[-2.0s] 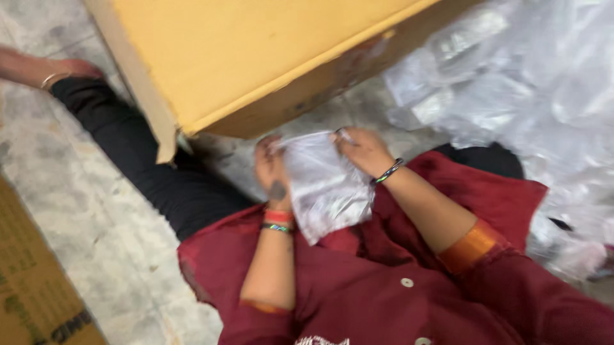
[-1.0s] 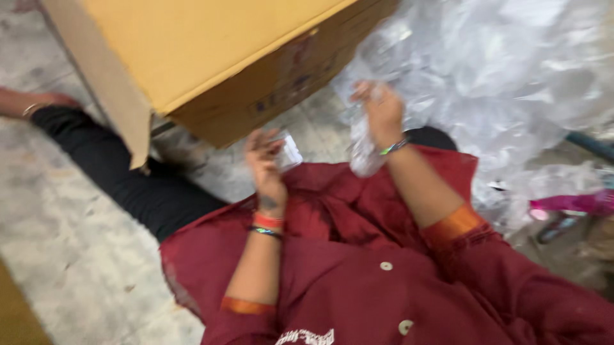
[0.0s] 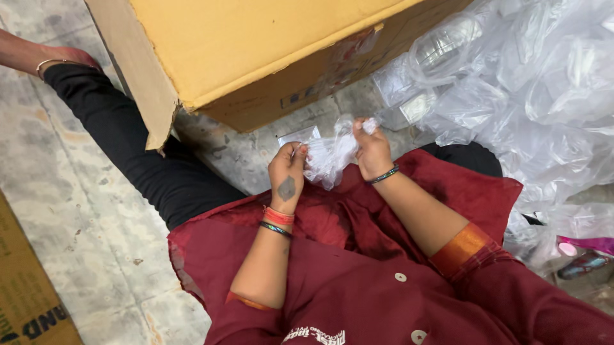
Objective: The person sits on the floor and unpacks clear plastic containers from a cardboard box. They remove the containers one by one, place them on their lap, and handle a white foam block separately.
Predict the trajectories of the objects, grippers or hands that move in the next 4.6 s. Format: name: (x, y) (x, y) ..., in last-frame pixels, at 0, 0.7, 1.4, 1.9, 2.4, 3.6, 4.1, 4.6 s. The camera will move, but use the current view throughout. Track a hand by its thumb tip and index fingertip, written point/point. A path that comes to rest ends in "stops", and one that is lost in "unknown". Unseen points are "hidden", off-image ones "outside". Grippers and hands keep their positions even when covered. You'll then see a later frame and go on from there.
bunch of clear plastic bags: (331, 153) (350, 145) (331, 184) (339, 170) (316, 188) (342, 180) (363, 193) (349, 176)
left hand: (307, 147)/(306, 148) (301, 146)/(300, 144) (318, 148)/(314, 145) (310, 145)/(299, 145) (282, 139)/(285, 138) (295, 145)/(295, 145) (352, 184)/(357, 178) (310, 155)/(303, 151)
right hand: (356, 125)/(353, 124) (400, 105)/(401, 106) (349, 135)/(346, 127) (359, 129)/(360, 123) (326, 197)/(336, 186) (368, 139)/(350, 132) (361, 141)/(362, 134) (370, 140)/(358, 135)

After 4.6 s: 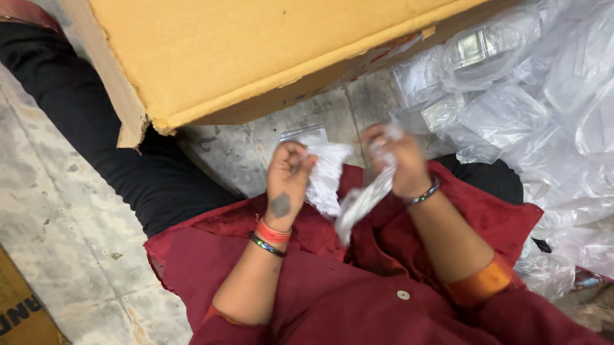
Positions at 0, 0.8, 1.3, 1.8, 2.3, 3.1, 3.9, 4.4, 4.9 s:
bunch of clear plastic bags: (355, 187) (369, 185) (347, 225) (351, 214) (353, 215) (409, 207) (377, 228) (354, 202) (349, 190)
thin clear plastic bag: hidden hidden hidden hidden hidden (292, 152) (320, 185) (306, 152) (305, 144)
left hand: (313, 159)/(305, 154) (263, 156)/(263, 148) (322, 158)/(317, 162) (317, 151)/(319, 153) (307, 145)/(307, 149) (257, 137)/(258, 149) (268, 143)/(279, 148) (276, 141)/(267, 120) (271, 126)/(269, 118)
right hand: (383, 147)/(369, 139) (376, 146)/(359, 139) (332, 171)/(326, 162) (349, 157)/(341, 154) (351, 152)/(351, 148) (368, 157)/(372, 150) (350, 160)/(341, 166) (336, 136)/(327, 122) (329, 131)/(327, 116)

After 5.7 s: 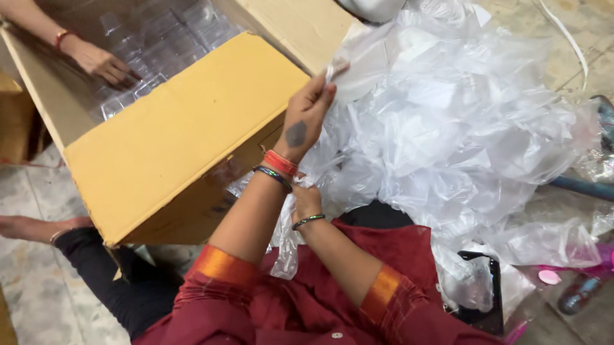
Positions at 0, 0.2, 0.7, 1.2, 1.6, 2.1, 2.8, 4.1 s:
bunch of clear plastic bags: (286, 240) (292, 227) (283, 236) (321, 224) (322, 258) (309, 254) (316, 253) (277, 277)
thin clear plastic bag: hidden hidden hidden (241, 204) (247, 232) (264, 218) (255, 217) (258, 261)
left hand: (330, 90)/(337, 74) (308, 132)/(305, 119) (226, 197)/(240, 185) (217, 207)/(217, 201) (235, 219)/(229, 203) (257, 225)/(254, 214) (230, 218)/(237, 223) (247, 235)/(247, 236)
right hand: (290, 180)/(290, 171) (304, 165)/(307, 163) (281, 176)/(283, 173) (271, 191)/(272, 189) (257, 224)/(252, 190) (267, 191)/(264, 189) (261, 200)/(254, 199) (252, 222)/(247, 222)

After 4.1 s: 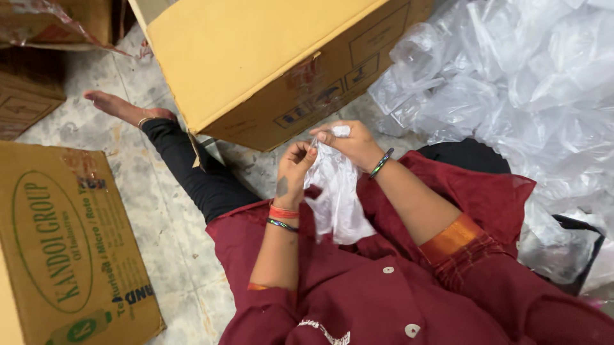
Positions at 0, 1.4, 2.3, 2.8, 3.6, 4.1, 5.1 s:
large open cardboard box: (283, 53) (283, 53) (283, 53) (283, 53) (283, 53) outside (290, 18)
bunch of clear plastic bags: (338, 196) (353, 196) (391, 188) (472, 109) (430, 146) (423, 141) (435, 168)
thin clear plastic bag: (321, 177) (314, 171) (348, 132) hidden hidden hidden hidden
clear square plastic container: hidden (312, 158) (359, 132) hidden hidden hidden hidden
left hand: (314, 150)/(312, 151) (292, 152)/(290, 138) (285, 131)/(275, 124) (259, 82)/(238, 72) outside outside (303, 137)/(290, 114)
right hand: (321, 137)/(316, 136) (332, 144)/(330, 132) (371, 113)/(355, 111) (597, 26)/(606, 19) (433, 72)/(421, 68) (440, 57)/(428, 57) (421, 105)/(429, 104)

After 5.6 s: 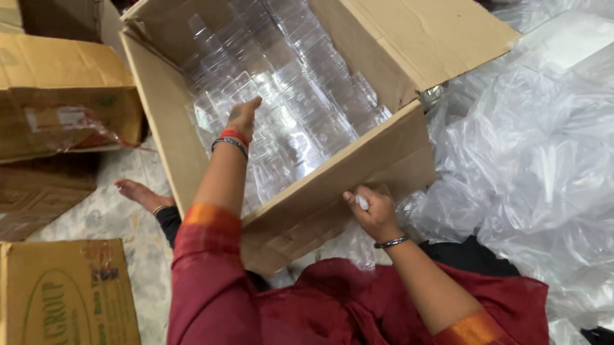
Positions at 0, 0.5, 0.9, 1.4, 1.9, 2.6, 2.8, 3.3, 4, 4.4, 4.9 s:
large open cardboard box: (283, 125) (282, 126) (280, 120) (278, 116) (276, 114) (299, 166) (298, 150) (291, 138) (284, 144) (286, 143) (316, 176)
bunch of clear plastic bags: (357, 244) (352, 252) (349, 260) (357, 264) (366, 264) (377, 249) (371, 254) (363, 244) (378, 252) (373, 253) (380, 245)
clear plastic containers: hidden (266, 104) (257, 93) (321, 89) (307, 57) (334, 244) (332, 252) (337, 262) stops
clear plastic containers: hidden hidden hidden hidden hidden hidden hidden (305, 108) (305, 108) (326, 125) (283, 174)
left hand: (263, 94)/(253, 101) (288, 114)/(258, 111) (255, 89)/(256, 93) (320, 88)/(291, 76) (326, 80)/(273, 29) (327, 252)/(313, 238) (326, 254)/(308, 245) (299, 130)/(288, 121) (287, 106)/(281, 110) (328, 126)/(313, 118) (209, 188)/(212, 136)
right hand: (345, 195)/(359, 203) (347, 196)/(359, 208) (344, 197)/(358, 207) (340, 209)/(360, 195) (342, 202)/(362, 190) (354, 194)/(367, 180) (354, 196)/(370, 187) (354, 194)/(366, 193) (352, 196)/(362, 194) (353, 196)/(363, 195) (361, 188)/(369, 181)

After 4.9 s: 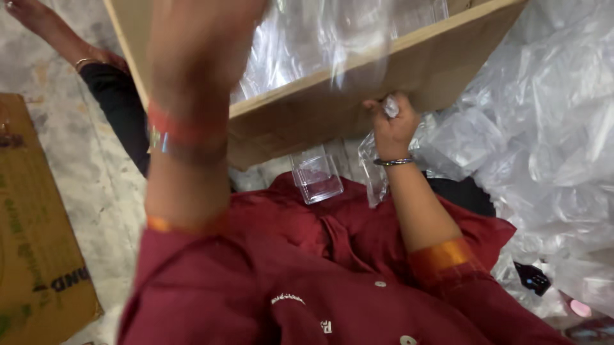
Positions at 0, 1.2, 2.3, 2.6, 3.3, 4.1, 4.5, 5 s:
large open cardboard box: (317, 72) (320, 24) (316, 19) (321, 28) (362, 41) outside (309, 6) (322, 18)
bunch of clear plastic bags: (372, 168) (377, 173) (380, 176) (382, 180) (379, 163) (382, 163) (383, 171) (382, 174)
clear plastic containers: (350, 43) (325, 203) stops
clear plastic containers: hidden hidden (312, 61) (319, 68) (228, 161) (278, 192) stops
left hand: (215, 31)/outside (218, 90)/(203, 75) (322, 47)/(308, 24) (328, 54)/(316, 40) (192, 176)/(247, 64) (286, 135)/(281, 120) (288, 99)/(288, 67) (299, 103)/(286, 87)
right hand: (370, 100)/(382, 94) (374, 97)/(383, 113) (381, 108)/(385, 128) (382, 107)/(388, 129) (386, 93)/(393, 111) (384, 87)/(389, 104) (383, 101)/(388, 119) (391, 109)/(394, 127)

